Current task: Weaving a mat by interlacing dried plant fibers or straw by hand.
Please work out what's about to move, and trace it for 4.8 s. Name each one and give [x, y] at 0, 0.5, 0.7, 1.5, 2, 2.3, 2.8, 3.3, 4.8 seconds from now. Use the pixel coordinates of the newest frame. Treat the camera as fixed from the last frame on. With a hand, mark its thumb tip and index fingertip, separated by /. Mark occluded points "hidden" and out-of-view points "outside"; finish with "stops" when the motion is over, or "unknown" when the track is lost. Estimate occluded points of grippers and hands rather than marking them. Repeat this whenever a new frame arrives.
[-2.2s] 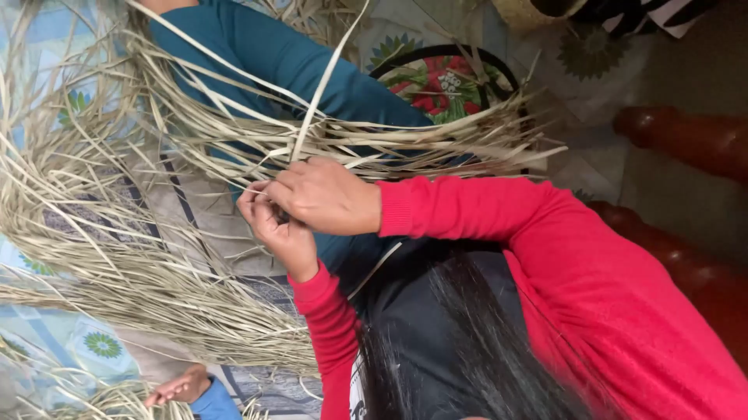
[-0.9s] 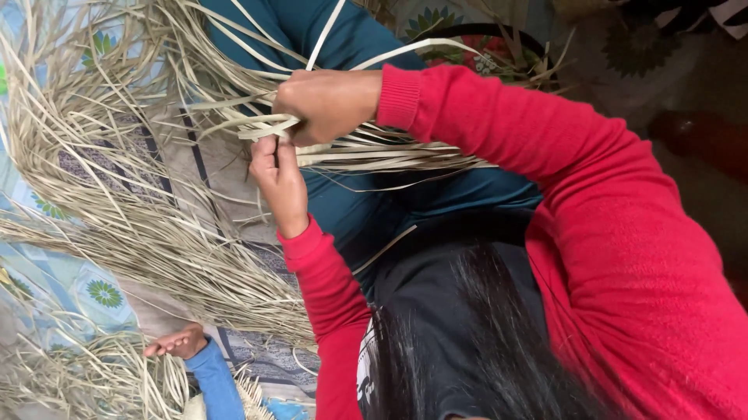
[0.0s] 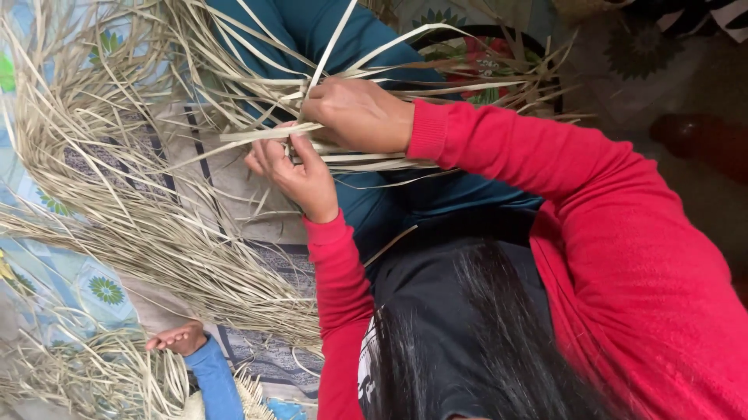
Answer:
partly woven straw mat: [304, 126] [312, 127] [310, 128] [317, 132] [306, 135] [312, 139] [314, 131] stops
left hand: [296, 131]/[297, 126] [315, 134]/[304, 129] [305, 138]/[288, 125] [318, 129]/[306, 120] [287, 137]/[293, 120] [304, 132]/[295, 120] [299, 126]/[297, 114] [318, 127]/[305, 113] [305, 129]/[297, 107]
right hand: [325, 132]/[322, 121] [303, 130]/[321, 120] [269, 146]/[252, 138] [273, 111]/[266, 111] [312, 142]/[291, 136] [266, 144]/[257, 146] [327, 129]/[334, 114] [273, 154]/[254, 149] [323, 130]/[320, 122]

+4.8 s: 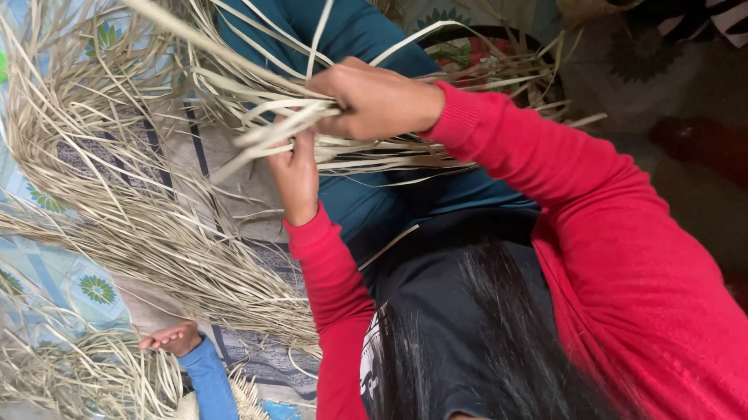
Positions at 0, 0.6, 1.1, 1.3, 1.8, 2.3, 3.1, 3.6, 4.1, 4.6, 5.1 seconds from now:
partly woven straw mat: [321, 131] [327, 129] [327, 127] [324, 129] [332, 127] [329, 132] [331, 128] [331, 127] [339, 126] [341, 129] [346, 127]
left hand: [308, 125]/[300, 104] [308, 122]/[309, 110] [320, 123]/[309, 108] [323, 115]/[310, 105] [326, 114]/[316, 100] [315, 110]/[299, 93] [309, 117]/[309, 100] [305, 128]/[313, 104] [323, 118]/[315, 105] [321, 119]/[322, 101] [331, 120]/[329, 103]
right hand: [329, 126]/[326, 118] [328, 115]/[331, 99] [340, 117]/[330, 105] [315, 126]/[304, 121] [313, 104]/[307, 92] [284, 113]/[287, 102] [335, 114]/[336, 104] [346, 119]/[351, 99] [350, 127]/[356, 119] [357, 119]/[359, 98] [358, 117]/[352, 109]

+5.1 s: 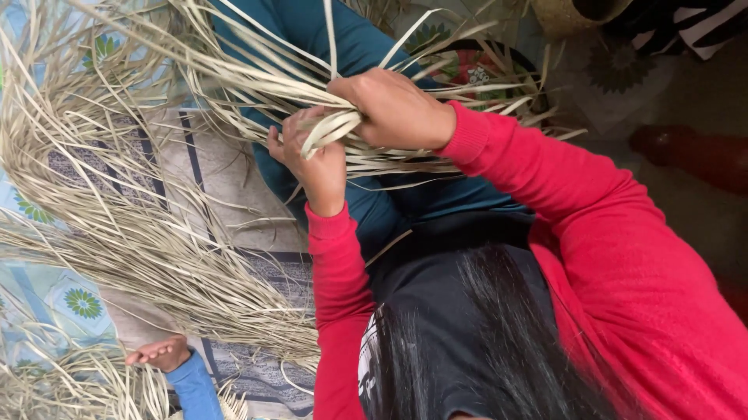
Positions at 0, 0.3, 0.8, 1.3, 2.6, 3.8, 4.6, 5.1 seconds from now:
left hand: [333, 124]/[332, 108] [341, 119]/[326, 110] [334, 119]/[298, 108] [332, 116]/[325, 100] [320, 97]/[322, 107] [110, 92]/[120, 76] [321, 98]/[319, 74] [328, 106]/[328, 96]
right hand: [361, 120]/[355, 112] [331, 100]/[313, 81] [333, 113]/[326, 99] [358, 119]/[344, 105] [345, 128]/[361, 116] [386, 142]/[378, 134] [349, 135]/[351, 130] [364, 137]/[370, 140]

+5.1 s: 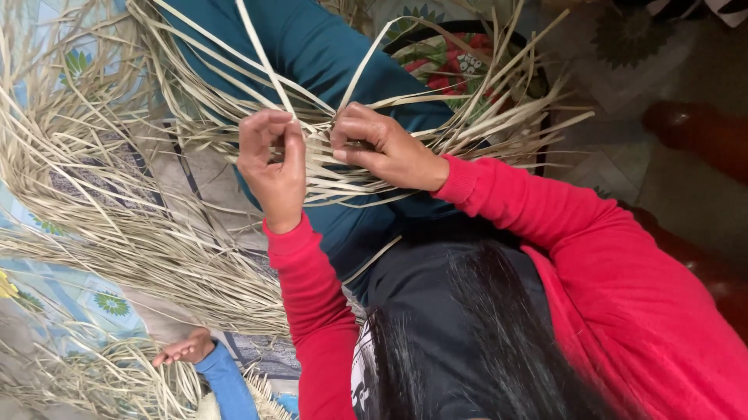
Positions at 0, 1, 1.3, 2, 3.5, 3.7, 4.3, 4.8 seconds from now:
partly woven straw mat: [318, 149] [332, 143] [319, 155] [258, 184] [263, 182] [231, 212] [255, 184] [263, 169]
left hand: [290, 124]/[287, 116] [334, 161]/[320, 117] [333, 170]/[294, 121] [267, 211]/[258, 212] [265, 214]/[268, 221] [244, 222]/[252, 225] [285, 211]/[268, 221] [281, 209]/[267, 211]
right hand: [332, 153]/[339, 156] [342, 161]/[348, 96] [357, 146]/[340, 107] [270, 238]/[258, 237] [292, 234]/[289, 231] [270, 272]/[263, 263] [262, 226]/[268, 235] [261, 182]/[270, 180]

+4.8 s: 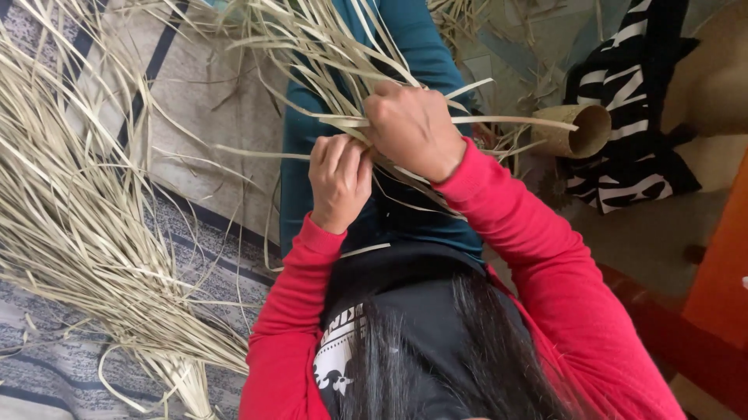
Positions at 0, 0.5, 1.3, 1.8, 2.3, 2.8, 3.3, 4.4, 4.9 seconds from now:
partly woven straw mat: [397, 111] [401, 112] [395, 111] [399, 115] [408, 111] [391, 124] [398, 133] [387, 114] [389, 112]
left hand: [368, 151]/[368, 142] [370, 133]/[368, 131] [376, 135]/[376, 137] [377, 144]/[371, 147] [372, 115]/[361, 125] [207, 88]/[234, 78] [351, 150]/[362, 146] [345, 141]/[331, 119] [336, 245]/[325, 247]
right hand: [374, 117]/[387, 122] [376, 169]/[389, 165] [379, 145]/[390, 153] [505, 100]/[525, 8] [397, 166]/[403, 143] [414, 187]/[414, 177] [383, 185]/[390, 164] [392, 185]/[390, 181] [346, 243]/[343, 237]

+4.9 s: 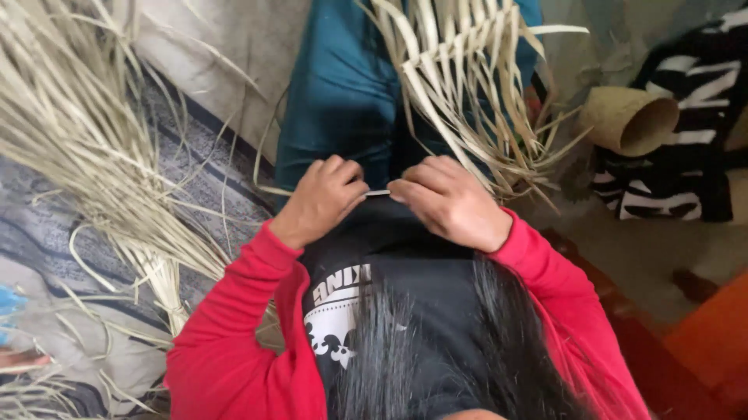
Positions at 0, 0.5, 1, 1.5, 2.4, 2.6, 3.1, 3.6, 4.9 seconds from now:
partly woven straw mat: [458, 44] [458, 44] [458, 44] [458, 44] [458, 44] [458, 44] [458, 44] [458, 44] [492, 54]
single long straw strip: [376, 192] [377, 195] [415, 163] [377, 167] [407, 110] [459, 90] [562, 37] [723, 65] [691, 33]
left hand: [370, 193]/[356, 192] [391, 177]/[388, 181] [219, 97]/[236, 95] [316, 73]/[325, 57] [180, 32]/[181, 16] [220, 52]/[217, 38] [378, 79]/[383, 64] [460, 95]/[457, 98] [481, 63]/[477, 43]
right hand: [397, 196]/[391, 188] [413, 197]/[410, 199] [674, 217]/[666, 220] [429, 137]/[420, 138] [510, 172]/[505, 186] [579, 149]/[571, 158] outside [524, 116]/[486, 92] [501, 59]/[508, 56]

